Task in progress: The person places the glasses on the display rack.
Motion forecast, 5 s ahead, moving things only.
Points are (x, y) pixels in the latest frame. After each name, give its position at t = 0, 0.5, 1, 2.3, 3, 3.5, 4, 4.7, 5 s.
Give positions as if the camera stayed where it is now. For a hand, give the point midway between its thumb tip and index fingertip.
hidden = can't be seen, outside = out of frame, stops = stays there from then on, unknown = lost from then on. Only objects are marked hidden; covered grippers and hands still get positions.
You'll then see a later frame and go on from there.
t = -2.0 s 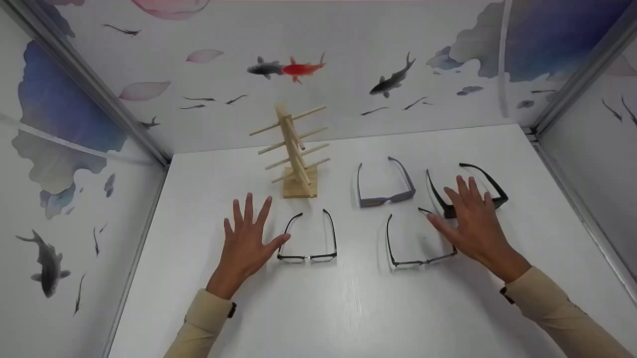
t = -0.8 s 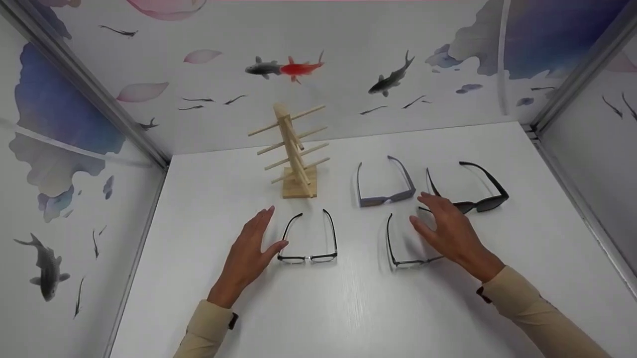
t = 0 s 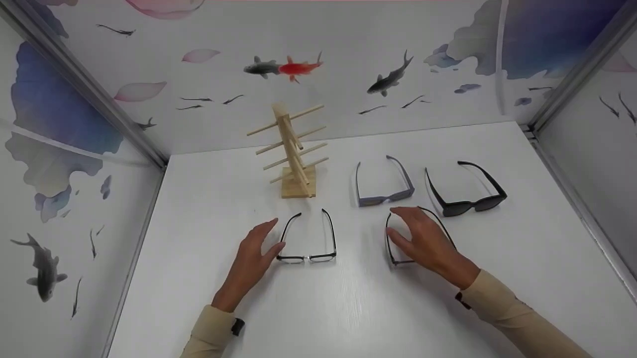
black thin-framed eyeglasses: (307, 257) (307, 257) (307, 257) (307, 257) (306, 256) (309, 258) (313, 255) (320, 248) (319, 242)
left hand: (287, 232) (287, 236) (289, 238) (287, 245) (287, 246) (289, 246) (291, 245) (293, 236) (293, 232)
right hand: (393, 221) (372, 227) (355, 229) (335, 239) (335, 238) (336, 238) (340, 232) (347, 222) (346, 217)

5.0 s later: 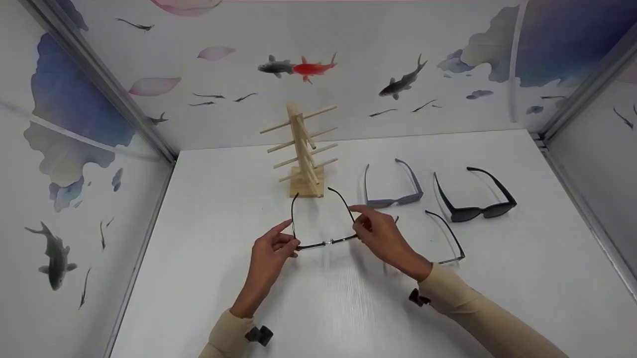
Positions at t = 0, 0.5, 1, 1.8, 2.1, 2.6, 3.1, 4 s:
black thin-framed eyeglasses: (327, 242) (323, 232) (321, 219) (319, 201) (318, 198) (317, 193) stops
left hand: (301, 231) (297, 223) (295, 211) (293, 199) (292, 195) (294, 191) (293, 190) (289, 194)
right hand: (354, 218) (349, 210) (347, 196) (344, 179) (341, 176) (342, 173) (340, 172) (352, 171)

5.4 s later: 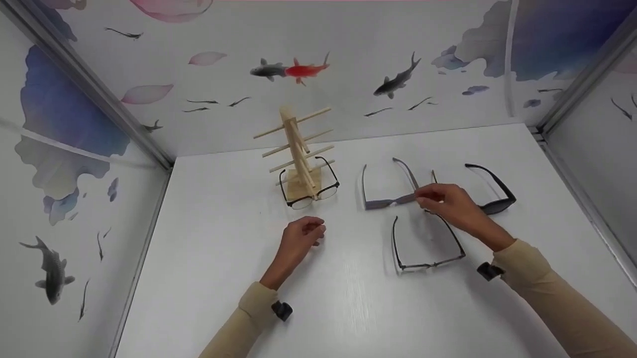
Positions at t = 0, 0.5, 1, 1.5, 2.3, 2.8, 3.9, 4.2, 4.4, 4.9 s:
gray thin-framed eyeglasses: (432, 265) (432, 265) (432, 265) (432, 265) (432, 264) (433, 265) (412, 263) (400, 259) (392, 255) (376, 250)
left hand: (329, 225) (353, 232) (367, 236) (381, 240) (394, 242) (400, 244) (383, 241) (372, 238) (363, 235) (346, 231)
right hand: (419, 199) (442, 217) (457, 227) (462, 235) (459, 239) (459, 240) (443, 239) (432, 235) (424, 231) (406, 226)

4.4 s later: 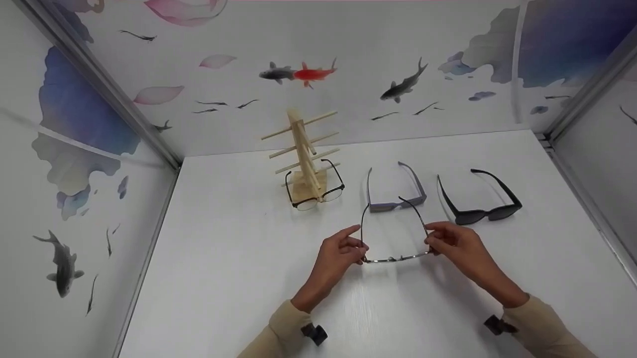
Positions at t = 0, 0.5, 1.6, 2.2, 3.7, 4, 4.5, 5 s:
gray thin-framed eyeglasses: (396, 259) (380, 252) (349, 237) (334, 224) (319, 192) (317, 186) (317, 181) (316, 181)
left hand: (368, 237) (351, 233) (317, 222) (303, 211) (291, 184) (290, 179) stops
right hand: (428, 235) (410, 229) (377, 210) (363, 195) (346, 168) (344, 163) (342, 160) (341, 159)

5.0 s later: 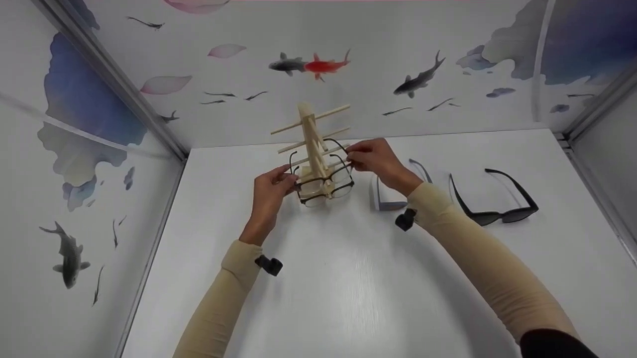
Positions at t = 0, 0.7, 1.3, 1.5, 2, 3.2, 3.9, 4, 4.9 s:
blue-gray sunglasses: (404, 204) (404, 204) (404, 204) (404, 204) (404, 204) (404, 204) (416, 207) stops
left hand: (300, 172) (297, 173) (299, 196) (306, 204) (337, 216) (380, 207) (383, 196) stops
right hand: (351, 155) (353, 155) (381, 164) (392, 169) (416, 185) (440, 199) (437, 190) stops

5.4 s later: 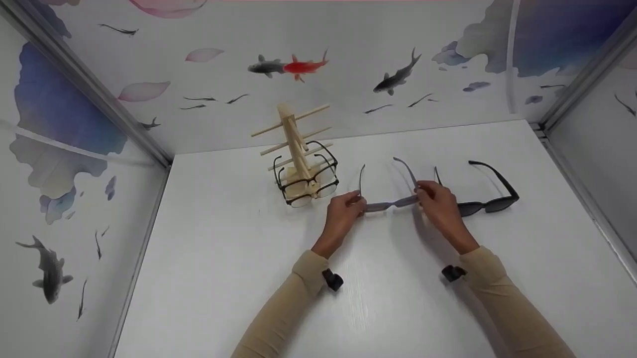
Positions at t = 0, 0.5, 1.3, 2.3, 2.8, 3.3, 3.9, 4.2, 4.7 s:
blue-gray sunglasses: (392, 204) (398, 207) (401, 208) (373, 211) (354, 209) (334, 207) (318, 194) (313, 186) (310, 177)
left hand: (367, 197) (372, 199) (370, 198) (338, 204) (318, 207) (298, 205) (285, 191) (280, 185) (277, 175)
right hand: (420, 188) (428, 190) (433, 189) (405, 188) (384, 184) (364, 181) (349, 169) (345, 162) (340, 151)

